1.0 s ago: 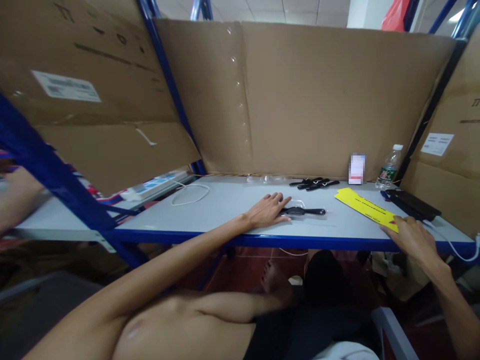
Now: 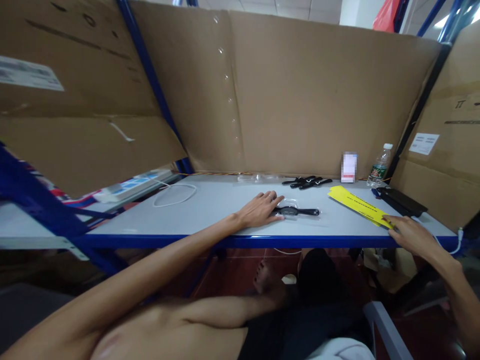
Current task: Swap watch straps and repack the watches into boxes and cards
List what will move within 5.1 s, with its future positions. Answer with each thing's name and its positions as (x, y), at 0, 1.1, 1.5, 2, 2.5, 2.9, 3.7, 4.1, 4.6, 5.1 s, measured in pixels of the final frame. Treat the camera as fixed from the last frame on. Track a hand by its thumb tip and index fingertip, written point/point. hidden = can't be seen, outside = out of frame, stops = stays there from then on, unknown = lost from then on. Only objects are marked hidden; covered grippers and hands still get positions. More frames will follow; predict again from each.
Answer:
black watch in clear blister: (289, 211) (288, 214) (288, 215) (280, 215) (282, 207) (279, 208) hidden hidden hidden (299, 205)
yellow and white backing card: hidden (370, 238) (362, 233) (319, 216) (325, 211) (325, 210) (310, 209) (310, 208) (312, 209) (305, 208)
left hand: (284, 218)/(285, 199) (284, 222)/(283, 200) (284, 223)/(286, 198) (288, 224)/(289, 197) (274, 206)/(275, 203) (270, 205)/(276, 204) (274, 208)/(279, 206) (277, 210)/(279, 203) (279, 211)/(276, 207) (268, 207)/(270, 206)

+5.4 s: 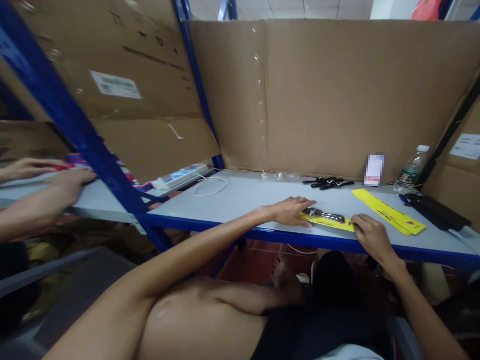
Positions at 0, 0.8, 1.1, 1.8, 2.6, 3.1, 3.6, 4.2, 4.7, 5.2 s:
black watch in clear blister: (319, 213) (294, 205) (253, 176) (241, 181) (227, 186) stops
yellow and white backing card: (327, 221) (303, 207) (254, 178) (241, 183) (226, 189) stops
black smartwatch: hidden hidden hidden hidden (336, 187) (321, 197) (317, 202) stops
clear plastic blister tray: hidden hidden hidden (275, 178) (281, 176) (291, 168) (314, 199) stops
left hand: (307, 227)/(315, 204) (295, 214)/(293, 205) (258, 181)/(251, 179) (265, 181)/(263, 169) (275, 181)/(277, 172) (285, 174)/(282, 163) (314, 209)/(317, 195) (297, 207)/(300, 198) (299, 207)/(304, 200) (299, 203)/(301, 197)
right hand: (357, 225)/(351, 227) (356, 220)/(353, 220) (354, 221)/(349, 220) (353, 221)/(348, 223) (339, 193)/(334, 188) (325, 199)/(321, 198) (348, 193)/(344, 191) (329, 212)/(330, 204) (330, 211)/(332, 204) (331, 207)/(328, 200)

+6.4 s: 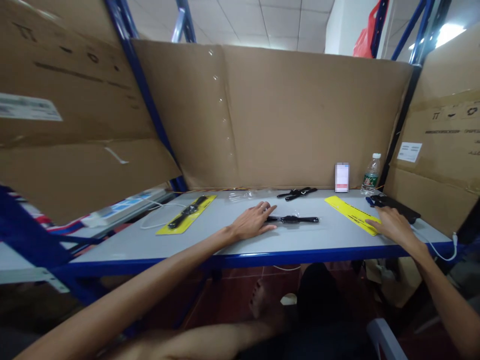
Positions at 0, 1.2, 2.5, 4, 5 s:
black smartwatch: (290, 219) (279, 216) (280, 221) stops
clear plastic blister tray: (290, 219) (279, 215) (282, 222) stops
yellow and white backing card: (354, 215) (352, 217) (336, 248) (341, 236) (337, 236)
left hand: (276, 227)/(278, 209) (255, 222)/(266, 209) (255, 224)/(273, 209) stops
right hand: (366, 220)/(371, 213) (370, 228)/(380, 227) (398, 277)/(380, 261) (393, 248)/(379, 241) (392, 249)/(378, 241)

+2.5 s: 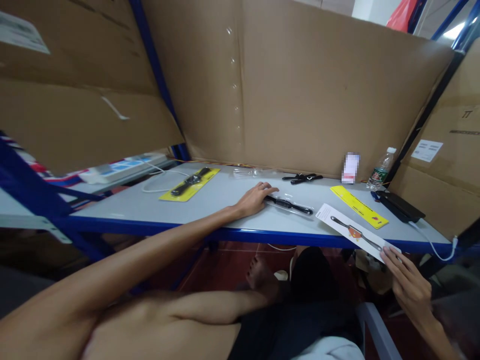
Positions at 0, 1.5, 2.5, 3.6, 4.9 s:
clear plastic blister tray: (286, 204) (285, 205) (285, 205) (285, 205) (274, 199)
yellow and white backing card: (357, 234) (359, 224) (359, 224) (358, 224) (353, 225)
left hand: (259, 202)/(279, 190) (258, 202)/(278, 190) (259, 201)/(278, 190) (260, 202)/(279, 190) (305, 221)/(313, 206)
right hand: (395, 269)/(382, 253) (396, 242)/(384, 234) (394, 243)/(383, 234) (396, 239)/(382, 234) (383, 240)/(370, 233)

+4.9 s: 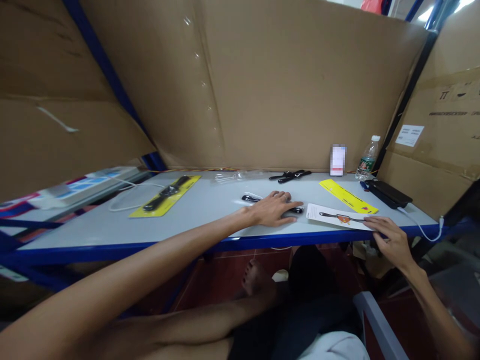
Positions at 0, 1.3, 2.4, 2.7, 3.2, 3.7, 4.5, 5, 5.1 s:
black smartwatch: (270, 204) (267, 204) (265, 205) (260, 205) (263, 207) (263, 205) (257, 203) hidden hidden
yellow and white backing card: (344, 218) (344, 221) (343, 220) (333, 219) (331, 218) (329, 215) (300, 206) (287, 202) (289, 204)
left hand: (296, 220)/(303, 204) (301, 219)/(306, 205) (302, 225)/(303, 200) (302, 226)/(304, 201) (253, 188)/(239, 181) (251, 190)/(239, 193) (254, 186)/(255, 195) (264, 190)/(266, 192) (266, 195)/(266, 194)
right hand: (374, 230)/(361, 224) (308, 225)/(305, 207) (319, 227)/(314, 209) (309, 227)/(308, 198) (306, 225)/(306, 199) (363, 206)/(365, 202) (325, 198)/(329, 189) (312, 194)/(316, 187) (314, 197)/(317, 189)

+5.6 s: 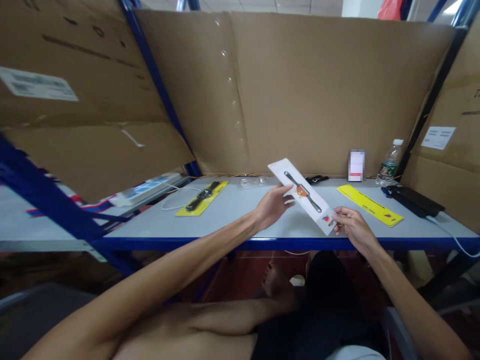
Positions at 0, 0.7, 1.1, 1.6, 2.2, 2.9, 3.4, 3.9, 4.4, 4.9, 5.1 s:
black smartwatch: hidden (240, 155) (214, 189) (218, 194) stops
clear plastic blister tray: hidden (241, 155) (214, 190) (218, 195) stops
yellow and white backing card: (303, 193) (242, 164) (214, 191) (215, 198) stops
black smartwatch: hidden hidden hidden hidden (321, 180) (315, 182) (311, 189) (308, 202) stops
clear plastic blister tray: hidden hidden (262, 181) (262, 181) (280, 181) (288, 171) (291, 170) (312, 193) (314, 199) (308, 203) (307, 201)
left hand: (296, 186)/(296, 184) (251, 163)/(248, 159) (230, 195)/(221, 186) (252, 191)/(249, 177) (264, 187)/(267, 177) (275, 190)/(271, 177) (284, 189)/(280, 179) (303, 205)/(301, 190) (309, 210)/(308, 196) (293, 209)/(293, 200) (293, 208)/(293, 201)
right hand: (330, 215)/(332, 216) (338, 216)/(336, 219) (347, 222)/(340, 223) (348, 222)/(342, 227) (341, 221)/(334, 223) (326, 183)/(321, 182) (325, 189)/(319, 190) (341, 196)/(336, 198) (320, 209)/(314, 196) (317, 210)/(323, 202) (319, 207)/(323, 201)

